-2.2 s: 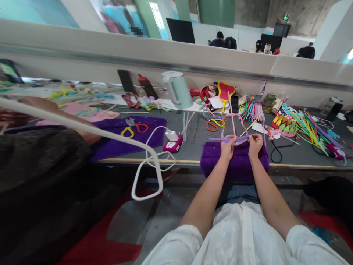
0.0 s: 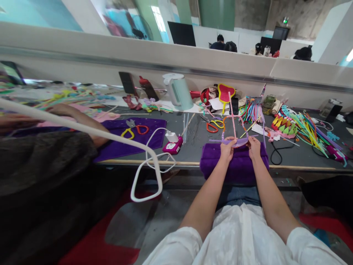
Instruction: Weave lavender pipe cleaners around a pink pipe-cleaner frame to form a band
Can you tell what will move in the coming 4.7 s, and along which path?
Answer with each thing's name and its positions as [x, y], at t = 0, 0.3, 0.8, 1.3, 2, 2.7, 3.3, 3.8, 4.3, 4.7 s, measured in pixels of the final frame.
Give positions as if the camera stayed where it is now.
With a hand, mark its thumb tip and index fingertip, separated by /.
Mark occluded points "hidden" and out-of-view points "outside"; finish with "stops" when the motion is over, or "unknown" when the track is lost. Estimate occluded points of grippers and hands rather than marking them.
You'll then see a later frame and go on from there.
left hand: [237, 140]/[233, 139] [237, 140]/[232, 137] [226, 136]/[225, 139] [226, 136]/[224, 140] [226, 135]/[224, 137] [226, 134]/[226, 134] [227, 132]/[227, 134] [229, 135]/[229, 135] stops

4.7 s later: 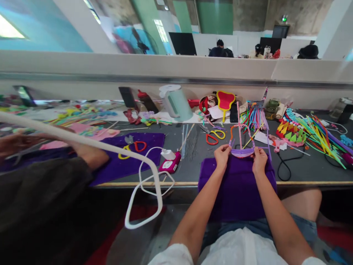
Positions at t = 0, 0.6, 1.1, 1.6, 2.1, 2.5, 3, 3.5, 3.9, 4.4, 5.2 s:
pink pipe-cleaner frame with lavender band: [242, 152] [241, 145] [241, 125] [226, 136] [227, 137] [227, 138] [227, 138] [225, 135] [228, 133] [234, 127] [231, 128]
left hand: [231, 147]/[230, 146] [231, 141]/[230, 140] [239, 124]/[239, 124] [237, 126]/[237, 128] [237, 126]/[237, 130] [237, 126]/[238, 130] [237, 126]/[238, 129] [236, 126]/[237, 129] [236, 126]/[238, 126] [243, 130]/[244, 127] [241, 130]/[241, 129]
right hand: [256, 147]/[255, 151] [256, 141]/[256, 145] [254, 121]/[254, 125] [239, 126]/[239, 131] [239, 127]/[239, 133] [238, 128]/[238, 133] [239, 128]/[239, 131] [236, 129]/[236, 131] [240, 127]/[240, 130] [245, 125]/[246, 128] [244, 127]/[244, 127]

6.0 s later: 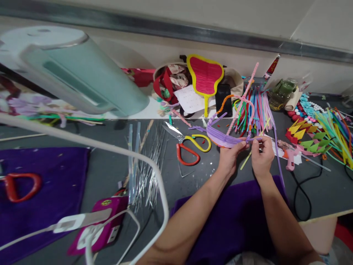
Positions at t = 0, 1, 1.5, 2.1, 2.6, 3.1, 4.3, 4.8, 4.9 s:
pink pipe-cleaner frame with lavender band: [228, 138] [230, 138] [230, 137] [242, 142] [247, 139] [258, 140] [203, 111] stops
left hand: [246, 143]/[244, 139] [249, 146]/[247, 143] [250, 146]/[248, 143] [224, 131]/[224, 129] [232, 136]/[231, 137] [248, 145]/[246, 145] [196, 125]/[194, 126] [193, 126]/[191, 129] [193, 125]/[192, 128]
right hand: [255, 141]/[255, 141] [256, 137]/[254, 141] [252, 138]/[250, 142] [264, 136]/[262, 140] [279, 134]/[273, 132] [251, 142]/[250, 139] unknown

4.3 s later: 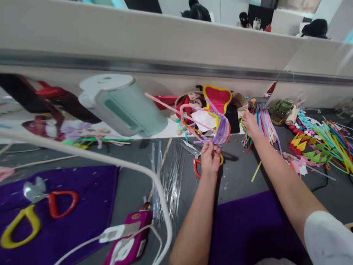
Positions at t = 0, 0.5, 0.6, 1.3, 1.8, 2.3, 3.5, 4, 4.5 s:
pink pipe-cleaner frame with lavender band: [219, 130] [216, 129] [217, 129] [217, 129] [214, 129] stops

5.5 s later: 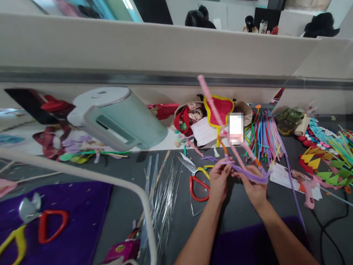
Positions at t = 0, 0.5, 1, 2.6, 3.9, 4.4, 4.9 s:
pink pipe-cleaner frame with lavender band: [246, 171] [233, 185] [236, 184] [248, 173] [253, 167] [253, 168] [255, 172]
left hand: [232, 166]/[231, 162] [230, 163]/[230, 160] [232, 164]/[230, 166] [230, 166]/[228, 163] [236, 166]/[233, 164] [235, 166]/[233, 164] [238, 170]/[236, 168]
right hand: [242, 176]/[238, 172] [238, 187]/[235, 171] [240, 186]/[237, 171] unknown

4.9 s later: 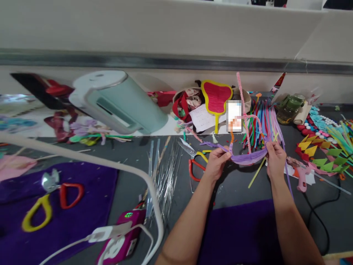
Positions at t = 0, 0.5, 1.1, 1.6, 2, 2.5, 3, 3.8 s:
pink pipe-cleaner frame with lavender band: [249, 156] [246, 154] [236, 156] [220, 159] [222, 154] [240, 155] [243, 156] [246, 155]
left hand: [231, 153]/[230, 152] [226, 149]/[228, 151] [222, 145]/[220, 143] unknown
right hand: [268, 143]/[266, 145] [267, 145]/[266, 147] [247, 163]/[246, 163] [226, 181]/[220, 178] [234, 172]/[232, 171] [261, 147]/[260, 149] [262, 144]/[262, 147] [265, 144]/[265, 146]

